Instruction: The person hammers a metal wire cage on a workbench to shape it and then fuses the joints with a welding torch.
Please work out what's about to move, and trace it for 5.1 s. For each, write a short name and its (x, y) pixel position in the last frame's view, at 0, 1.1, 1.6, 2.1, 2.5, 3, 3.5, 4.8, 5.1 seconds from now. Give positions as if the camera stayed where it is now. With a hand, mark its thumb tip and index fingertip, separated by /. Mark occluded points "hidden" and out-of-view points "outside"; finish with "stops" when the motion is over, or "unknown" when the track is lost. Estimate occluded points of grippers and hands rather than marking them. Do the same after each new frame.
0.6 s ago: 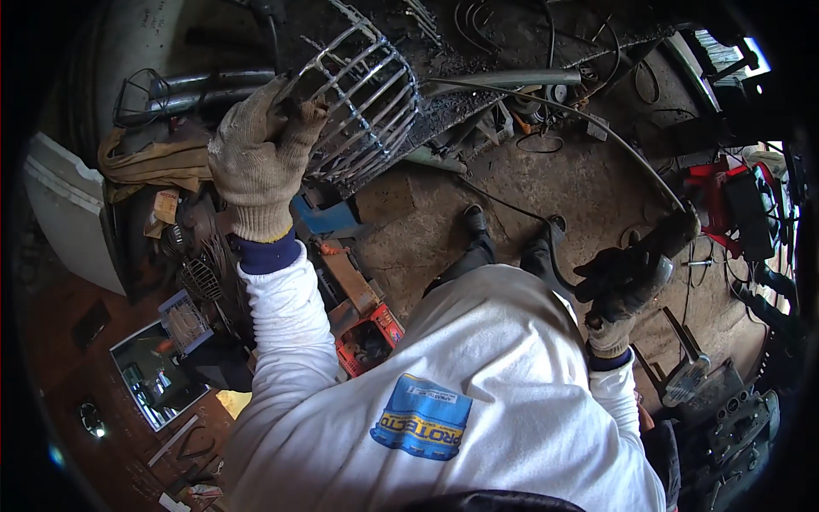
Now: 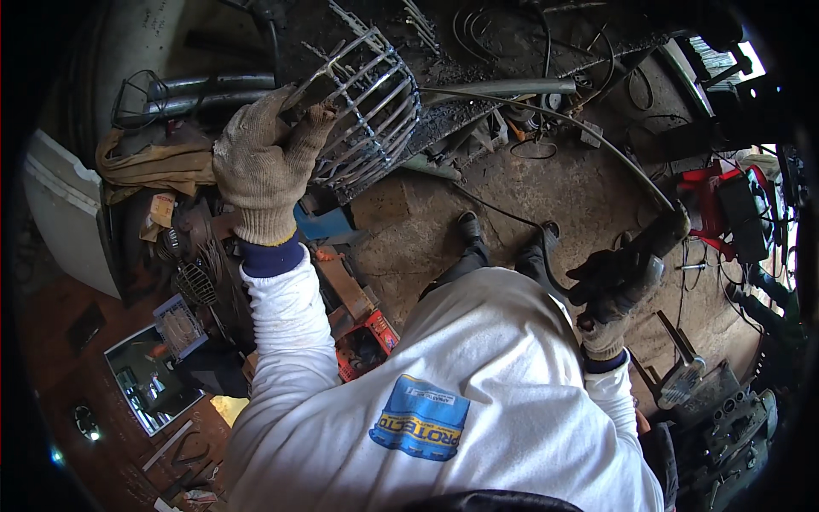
left hand: (339, 112)/(299, 92) (331, 104)/(301, 85) (334, 102)/(300, 83) (336, 101)/(301, 78) (314, 97)/(313, 81) (340, 95)/(308, 75) (331, 104)/(301, 73) (344, 89)/(309, 76) (348, 91)/(313, 71)
right hand: (598, 291)/(621, 258) (575, 314)/(628, 233) (601, 297)/(641, 243) (580, 315)/(646, 251) (570, 324)/(630, 248) (599, 296)/(621, 245) (562, 295)/(625, 251) (569, 313)/(624, 249) (571, 296)/(608, 258)

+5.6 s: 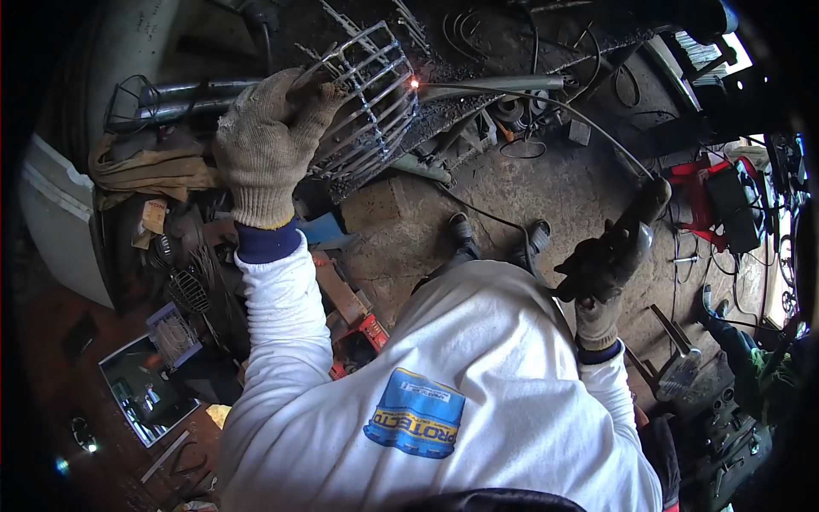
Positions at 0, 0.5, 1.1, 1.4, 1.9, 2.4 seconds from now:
welding electrode holder with rod: (640, 215) (635, 207) (654, 239) (644, 242) (638, 235) (636, 234)
right hand: (579, 298)/(610, 229) (579, 297)/(602, 231) (585, 287)/(634, 244) (566, 301)/(635, 243) (568, 279)/(624, 223) (547, 303)/(595, 240)

